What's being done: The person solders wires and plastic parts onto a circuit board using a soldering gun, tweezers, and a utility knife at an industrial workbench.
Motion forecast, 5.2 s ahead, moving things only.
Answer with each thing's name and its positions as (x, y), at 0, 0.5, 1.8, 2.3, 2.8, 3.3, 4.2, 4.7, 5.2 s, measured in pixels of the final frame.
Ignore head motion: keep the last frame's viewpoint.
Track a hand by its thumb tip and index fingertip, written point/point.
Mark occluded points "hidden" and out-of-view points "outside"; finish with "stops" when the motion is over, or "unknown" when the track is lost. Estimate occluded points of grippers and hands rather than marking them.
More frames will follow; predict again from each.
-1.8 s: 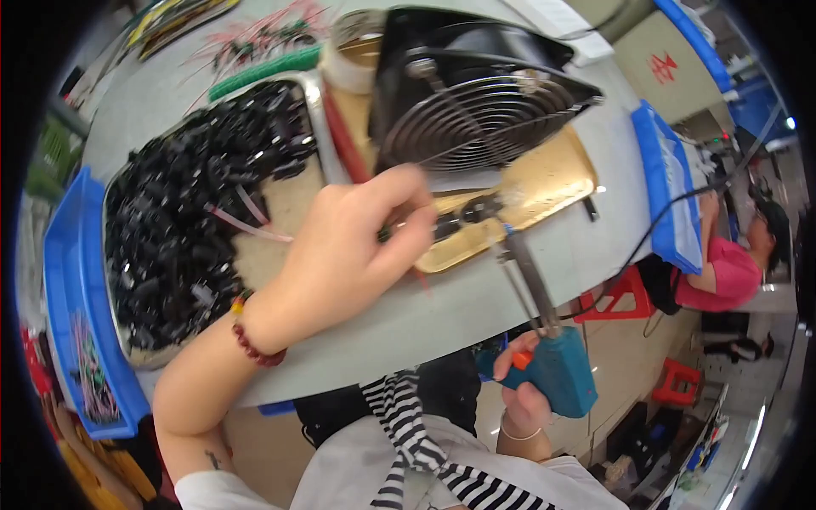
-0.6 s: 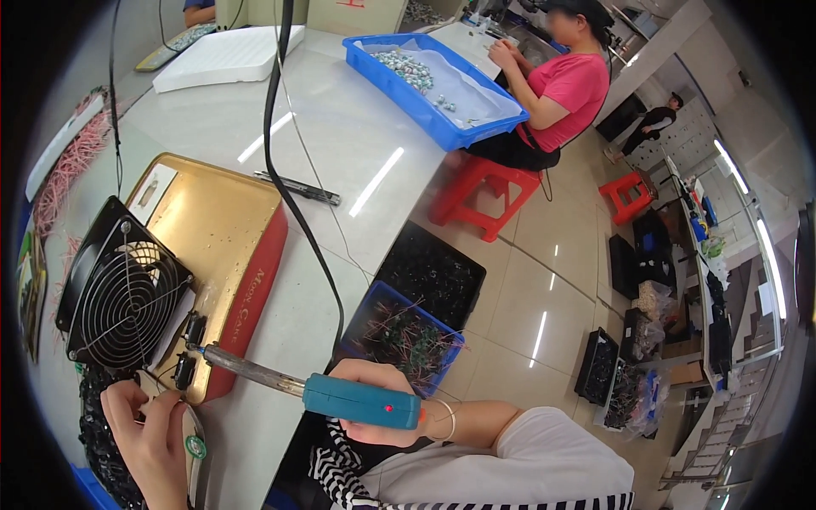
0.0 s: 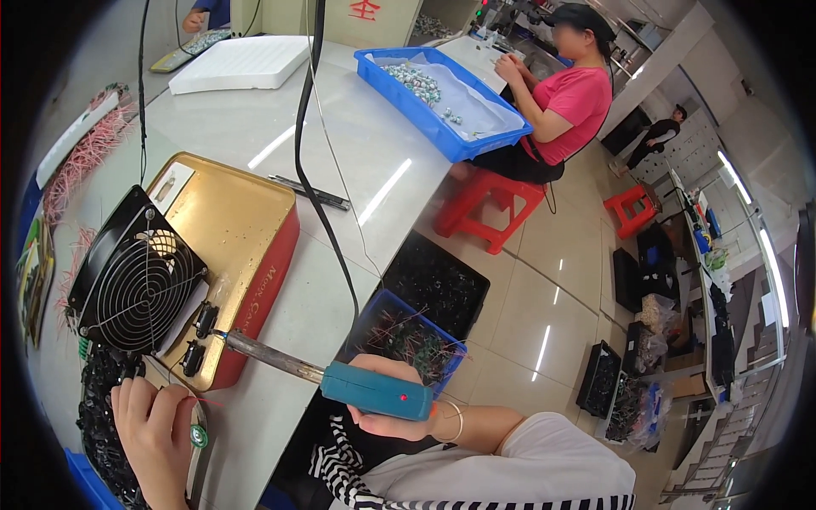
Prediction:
teal soldering gun: (344, 384) (351, 382) (370, 373) (365, 372) (358, 373) (380, 360) (380, 334) (384, 310) (398, 287)
green circuit board with wires: (199, 436) (200, 443) (155, 354) (157, 353) (157, 353) (157, 352) (171, 389) (134, 445) (112, 491)
black plastic holder: (192, 358) (192, 358) (192, 358) (192, 358) (192, 358) (192, 358) (181, 368) (144, 430) (121, 484)
left hand: (182, 400)/(173, 398) (180, 408)/(179, 413) (181, 389)/(176, 393) (181, 387)/(178, 393) (182, 385)/(177, 394) (182, 382)/(177, 392) (174, 399)/(149, 380) (213, 409)/(187, 397) (112, 490)/(104, 478)
right hand: (360, 422)/(342, 388) (367, 424)/(339, 379) (369, 419)/(350, 371) (362, 415)/(346, 371) (355, 415)/(344, 376) (376, 412)/(359, 349) (378, 389)/(352, 329) (387, 364)/(364, 313) (392, 336)/(366, 287)

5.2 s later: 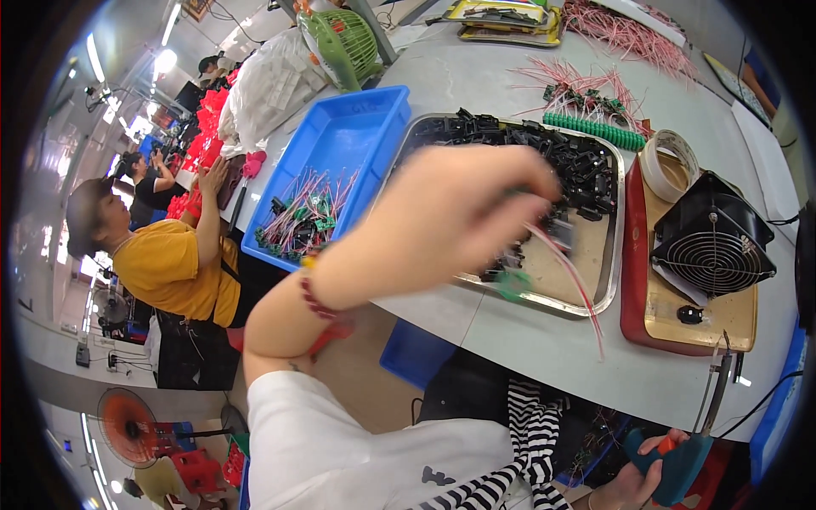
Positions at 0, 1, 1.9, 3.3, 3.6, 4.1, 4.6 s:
teal soldering gun: (691, 451) (683, 448) (679, 479) (674, 475) (673, 478) (679, 468) (675, 481)
green circuit board with wires: (523, 204) (288, 224) hidden hidden hidden hidden hidden
black plastic holder: (558, 233) (266, 220) hidden hidden hidden hidden hidden
green circuit board with wires: hidden hidden hidden outside outside (529, 110) (487, 6)
left hand: (528, 206)/(535, 193) (265, 246)/(256, 245) (531, 118)/(526, 119) outside/(530, 5) outside (477, 100)/(481, 114) outside
right hand: (658, 457)/(688, 423) (646, 467)/(683, 427) (645, 487)/(675, 457) (641, 482)/(671, 454) (639, 483)/(669, 454) (643, 476)/(675, 447) (642, 485)/(672, 458)

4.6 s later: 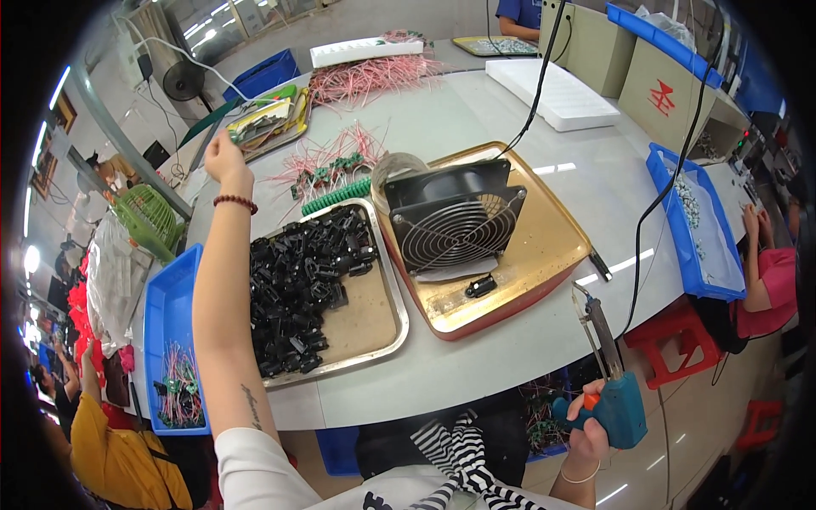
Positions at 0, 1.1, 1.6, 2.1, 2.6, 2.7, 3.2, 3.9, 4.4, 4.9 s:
teal soldering gun: (621, 393) (627, 400) (624, 399) (624, 394) (621, 393) (619, 392) (618, 389) (574, 383) stops
green circuit board with wires: (233, 135) (395, 373) (400, 374) (393, 339) (356, 325) (361, 330) (373, 332) (351, 352) (394, 332) (380, 343)
left hand: (222, 127)/(225, 130) (380, 373)/(380, 360) (390, 379)/(413, 363) (376, 354)/(377, 344) (357, 336)/(347, 322) (357, 337)/(351, 323) (378, 344)/(374, 329) (371, 371)/(363, 355) (413, 351)/(385, 329) (400, 362)/(369, 334)
right hand: (587, 422)/(600, 381) (594, 428)/(606, 385) (590, 428)/(605, 383) (589, 423)/(604, 381) (586, 423)/(603, 377) (586, 422)/(603, 376) (583, 419)/(599, 374) (557, 408)/(565, 376) (556, 414)/(567, 386) (553, 418)/(561, 381)

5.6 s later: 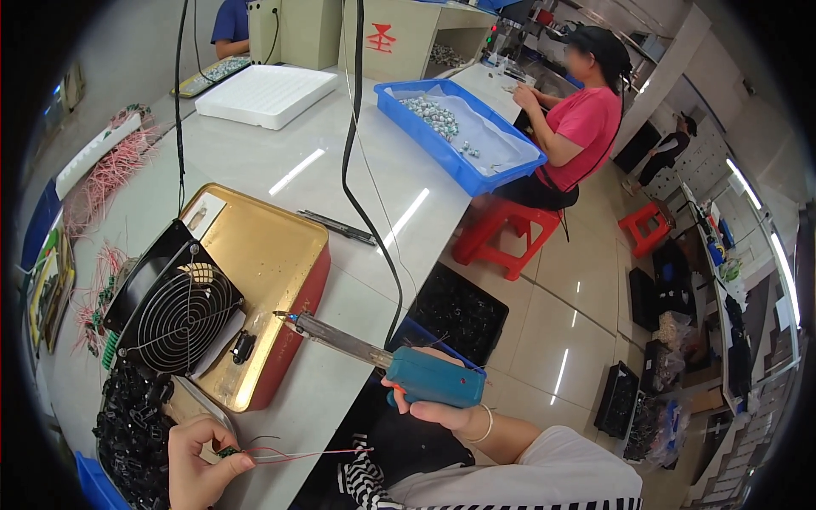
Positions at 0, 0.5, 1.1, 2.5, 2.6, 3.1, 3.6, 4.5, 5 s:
teal soldering gun: (411, 368) (412, 368) (411, 367) (428, 347) (428, 346) (423, 353) (408, 363) stops
green circuit board with wires: (228, 453) (220, 449) (212, 439) (221, 397) (215, 381) (215, 375) (228, 373) stops
left hand: (258, 462)/(227, 455) (241, 457)/(221, 451) (222, 444)/(219, 451) (239, 389)/(239, 386) (236, 369)/(235, 365) (226, 351)/(219, 354) (232, 349)/(226, 362) (235, 357)/(227, 370) (235, 359)/(229, 368)
right hand: (409, 411)/(394, 355) (411, 407)/(395, 373) (407, 405)/(391, 369) (422, 398)/(401, 353) (421, 399)/(400, 354) (412, 401)/(399, 349) (398, 404)/(388, 373) (397, 401)/(387, 373) (401, 405)/(388, 366)

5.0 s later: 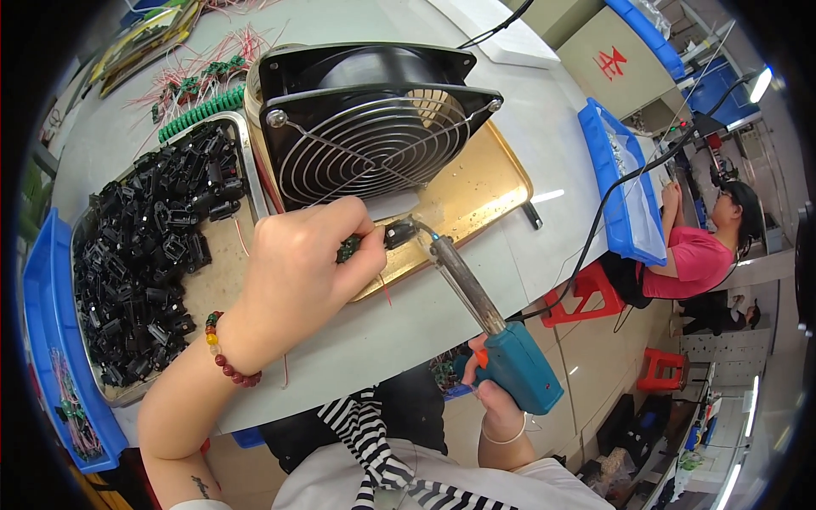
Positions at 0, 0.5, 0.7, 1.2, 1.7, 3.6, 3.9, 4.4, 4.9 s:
teal soldering gun: (511, 347) (524, 348) (524, 346) (529, 345) (532, 347) (505, 353) (513, 353) (527, 352) (524, 352)
green circuit board with wires: (348, 247) (349, 247) (348, 246) (348, 246) (276, 247) hidden hidden hidden (343, 210)
left hand: (369, 236)/(352, 241) (369, 234)/(353, 242) (367, 236)/(354, 241) (371, 233)/(356, 235) (348, 291)/(369, 268) (343, 247)/(339, 255) (344, 248)/(341, 253) (343, 247)/(339, 253) (342, 254)/(340, 263)
right hand: (480, 385)/(485, 341) (487, 385)/(501, 334) (487, 385)/(500, 335) (487, 386)/(502, 332) (495, 387)/(506, 333) (474, 381)/(483, 348) (484, 389)/(484, 343) (490, 391)/(503, 331) (490, 389)/(495, 340)

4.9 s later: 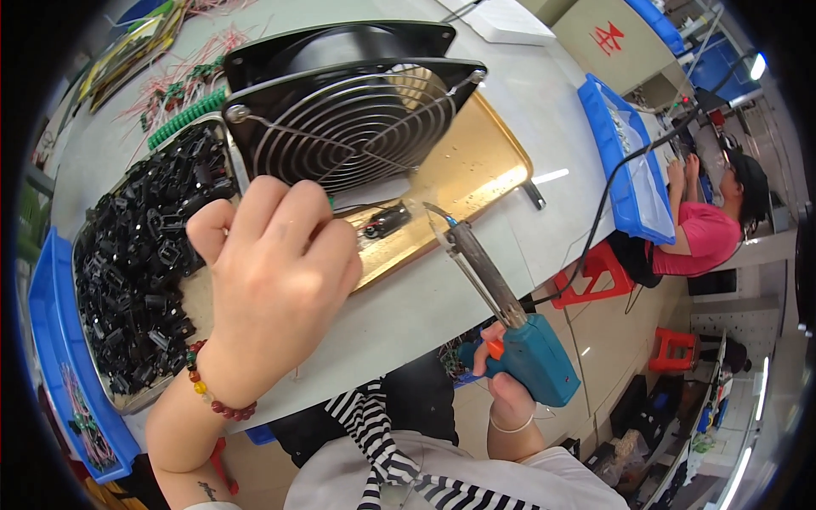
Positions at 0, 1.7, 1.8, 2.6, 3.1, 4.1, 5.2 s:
teal soldering gun: (530, 339) (567, 308) (564, 307) (549, 311) (545, 312) (551, 323) (566, 325)
green circuit board with wires: (331, 201) (140, 316) (121, 341) (73, 405) (83, 414) (78, 420) (78, 420)
black plastic holder: (386, 221) (246, 335) (218, 372) (62, 400) (98, 438) hidden hidden
left hand: (334, 247)/(331, 256) (169, 370)/(134, 331) (142, 390)/(119, 359) unknown
right hand: (496, 379)/(500, 327) (544, 343)/(551, 299) (543, 342)/(551, 297) (518, 351)/(541, 291) (512, 352)/(533, 290) (510, 362)/(522, 302) (524, 356)/(541, 307)

